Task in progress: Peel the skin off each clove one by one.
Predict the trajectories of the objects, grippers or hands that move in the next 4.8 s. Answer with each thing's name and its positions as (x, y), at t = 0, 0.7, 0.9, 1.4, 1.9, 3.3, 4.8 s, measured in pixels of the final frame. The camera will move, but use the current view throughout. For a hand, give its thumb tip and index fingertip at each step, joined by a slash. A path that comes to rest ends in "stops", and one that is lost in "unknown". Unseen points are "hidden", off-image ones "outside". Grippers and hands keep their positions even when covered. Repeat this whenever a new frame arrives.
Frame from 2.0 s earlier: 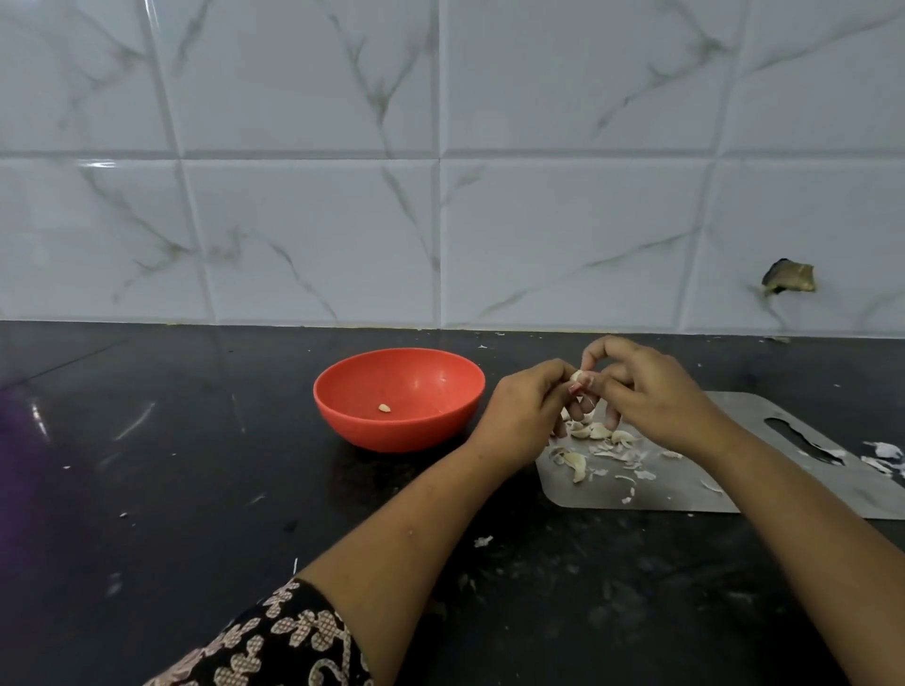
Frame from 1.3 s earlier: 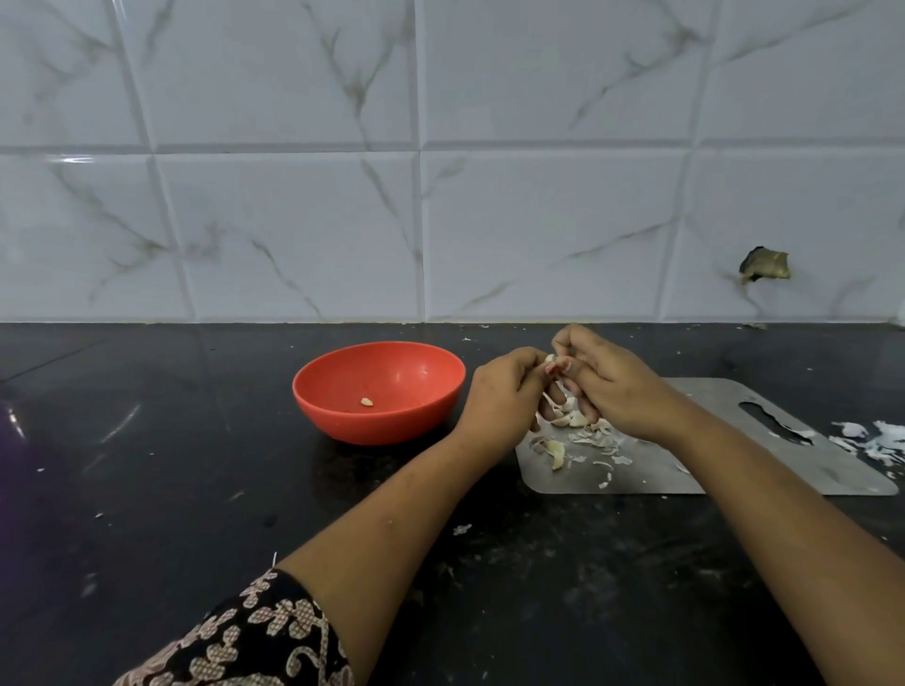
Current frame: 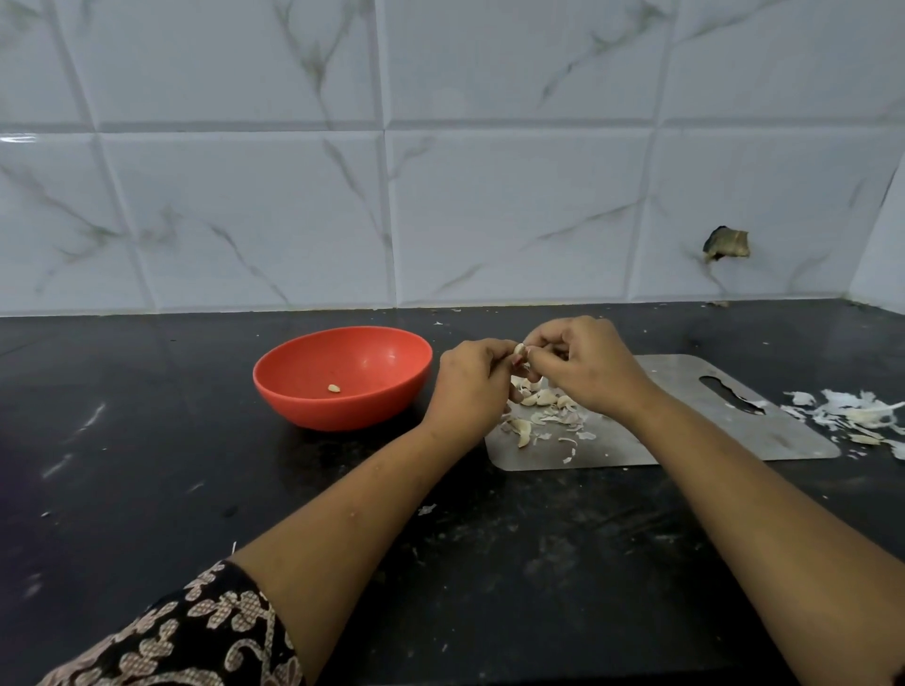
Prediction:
garlic clove: (519, 351) (509, 346) (516, 351) (520, 352) (525, 350) (511, 349) (514, 326)
left hand: (507, 355)/(530, 361) (504, 344)/(524, 353) (508, 348)/(524, 363) (510, 353)/(518, 362) (497, 352)/(522, 350) (502, 347)/(516, 367) (508, 325)/(519, 320)
right hand: (528, 350)/(513, 363) (544, 382)/(536, 407) (540, 395)/(535, 394) (532, 348)/(523, 357) (530, 349)/(523, 366) (524, 342)/(517, 348) (520, 314)/(518, 324)

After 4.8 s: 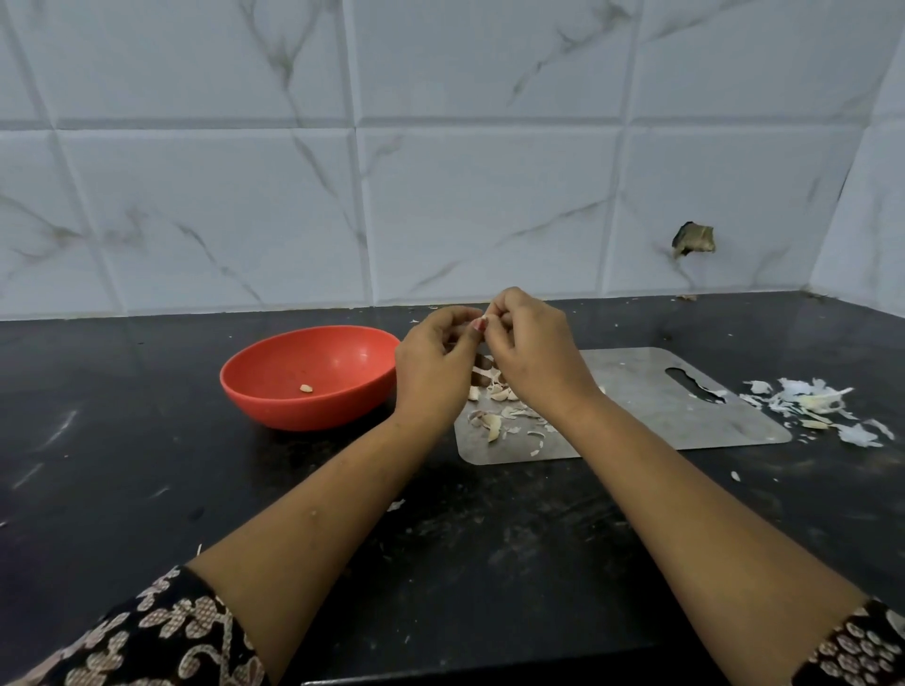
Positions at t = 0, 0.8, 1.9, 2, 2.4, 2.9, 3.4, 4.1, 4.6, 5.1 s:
garlic clove: (482, 322) (469, 329) (490, 335) (489, 328) (489, 337) (487, 336) (486, 336) (515, 317) (490, 329) (491, 330)
left hand: (476, 321)/(487, 317) (451, 331)/(469, 321) (484, 336)/(486, 323) (482, 336)/(484, 316) (479, 331)/(481, 326) (478, 325)/(477, 323) (478, 323)/(479, 325) (479, 341)/(476, 345) (482, 328)/(481, 318) (478, 330)/(489, 324)
right hand: (487, 310)/(486, 321) (522, 312)/(506, 329) (491, 338)/(496, 319) (490, 331)/(497, 317) (490, 323)/(486, 321) (487, 327)/(480, 319) (485, 328)/(479, 323) (518, 313)/(509, 307) (493, 327)/(486, 322) (484, 337)/(486, 320)

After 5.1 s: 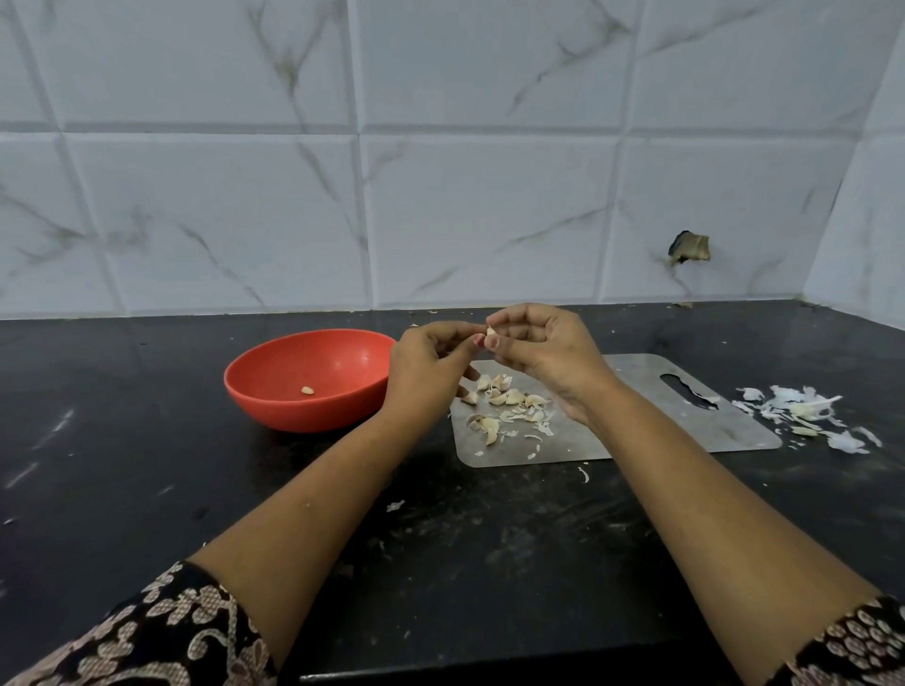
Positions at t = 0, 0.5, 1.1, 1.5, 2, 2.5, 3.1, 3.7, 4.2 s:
left hand: (477, 335)/(488, 329) (464, 347)/(486, 334) (484, 351)/(505, 333) (491, 351)/(504, 341) (487, 338)/(495, 337) (477, 338)/(484, 335) (484, 344)/(497, 340) (473, 340)/(479, 337) (478, 384)/(491, 380)
right hand: (483, 342)/(486, 326) (490, 333)/(489, 332) (500, 338)/(502, 344) (499, 331)/(497, 344) (495, 327)/(492, 344) (491, 346)/(493, 355) (496, 335)/(485, 326) (490, 339)/(483, 329) (507, 325)/(497, 328)

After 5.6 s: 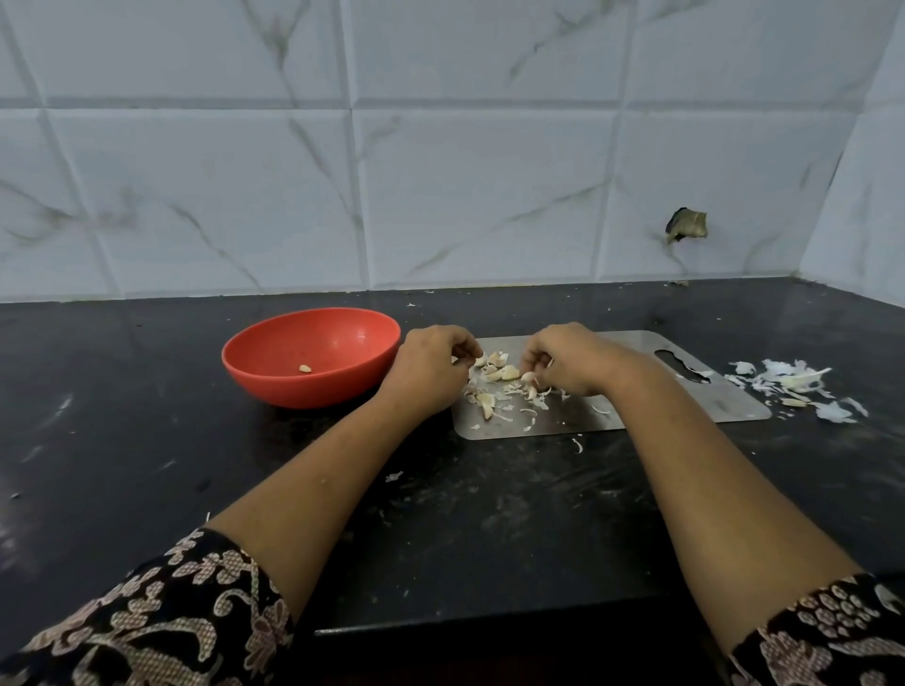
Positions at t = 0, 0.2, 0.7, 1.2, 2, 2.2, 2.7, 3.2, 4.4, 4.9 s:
garlic clove: (529, 378) (508, 354) (485, 324) (486, 323) (488, 319) (486, 320) (488, 300) (507, 281) (480, 318) (475, 310)
left hand: (460, 353)/(479, 353) (481, 347)/(485, 356) (477, 325)/(483, 347) (477, 319)/(491, 315) (472, 320)/(467, 338) (470, 319)/(460, 340) (474, 301)/(484, 319) (480, 320)/(488, 338) (474, 316)/(483, 309) (475, 313)/(477, 302)
right hand: (534, 373)/(519, 378) (512, 354)/(501, 355) (500, 332)/(481, 318) (490, 322)/(483, 323) (485, 327)/(477, 319) (484, 327)/(477, 321) (491, 305)/(479, 292) (507, 282)/(498, 270) (482, 317)/(520, 293) (489, 310)/(505, 291)

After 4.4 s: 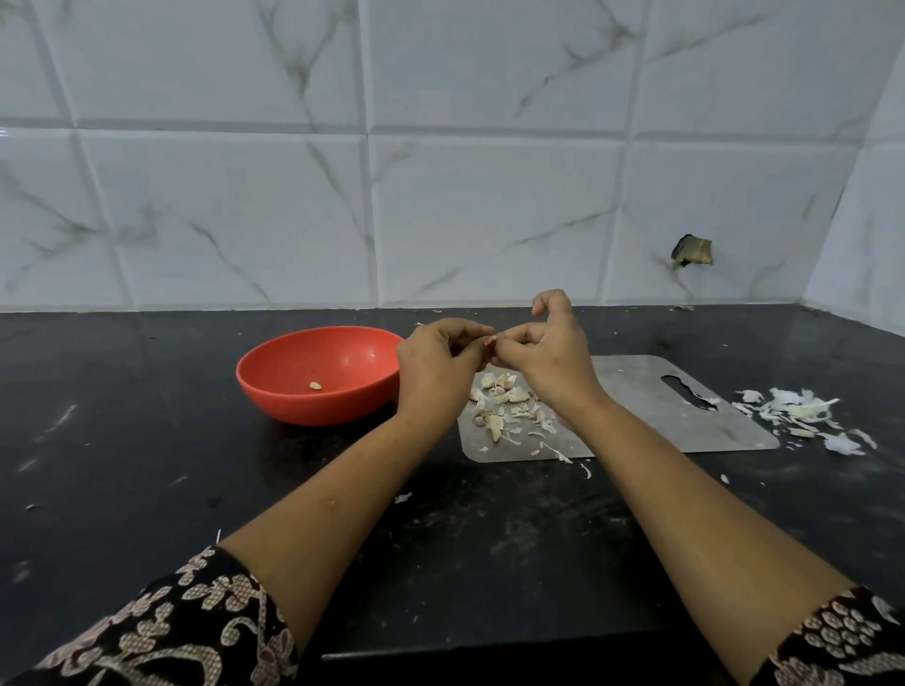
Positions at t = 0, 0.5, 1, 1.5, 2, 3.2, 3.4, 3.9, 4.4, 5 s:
left hand: (484, 338)/(493, 332) (485, 335)/(488, 325) (486, 346)/(490, 330) (492, 348)/(486, 335) (491, 343)/(487, 323) (486, 347)/(486, 337) (482, 346)/(484, 336) (479, 346)/(486, 330) (492, 357)/(497, 340) (497, 354)/(494, 349)
right hand: (492, 340)/(530, 317) (499, 333)/(516, 315) (515, 371)/(501, 367) (500, 339)/(487, 332) (498, 339)/(488, 335) (491, 342)/(487, 342) (490, 341)/(485, 339) (501, 335)/(494, 337) (529, 351)/(508, 360) (501, 346)/(496, 353)

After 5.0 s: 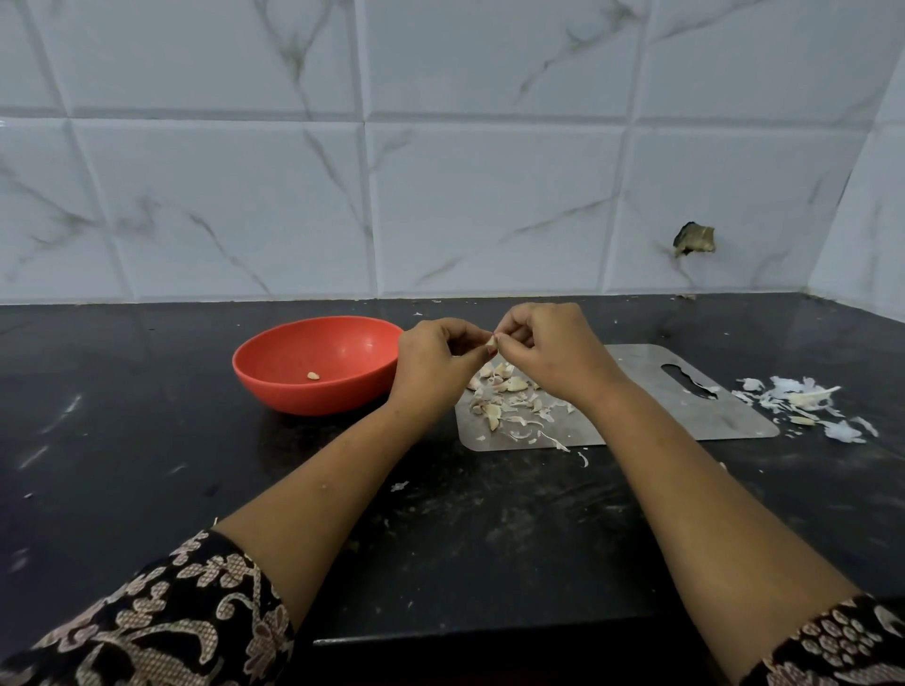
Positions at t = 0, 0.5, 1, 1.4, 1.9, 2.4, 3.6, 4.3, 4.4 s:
garlic clove: (492, 342) (494, 340) (486, 339) (489, 333) (489, 340) (488, 342) (472, 306) hidden hidden
left hand: (494, 343)/(492, 338) (498, 343)/(489, 330) (493, 341)/(480, 317) (489, 336)/(486, 332) (495, 345)/(480, 311) (492, 345)/(487, 312) (361, 266)/(371, 263) (261, 309)/(279, 301) (264, 307)/(282, 301)
right hand: (499, 334)/(493, 341) (508, 333)/(503, 341) (487, 339)/(485, 343) (504, 336)/(486, 338) (494, 334)/(481, 332) (499, 332)/(484, 340) (475, 315)/(470, 303) (371, 323)/(345, 337) (394, 318)/(371, 327)

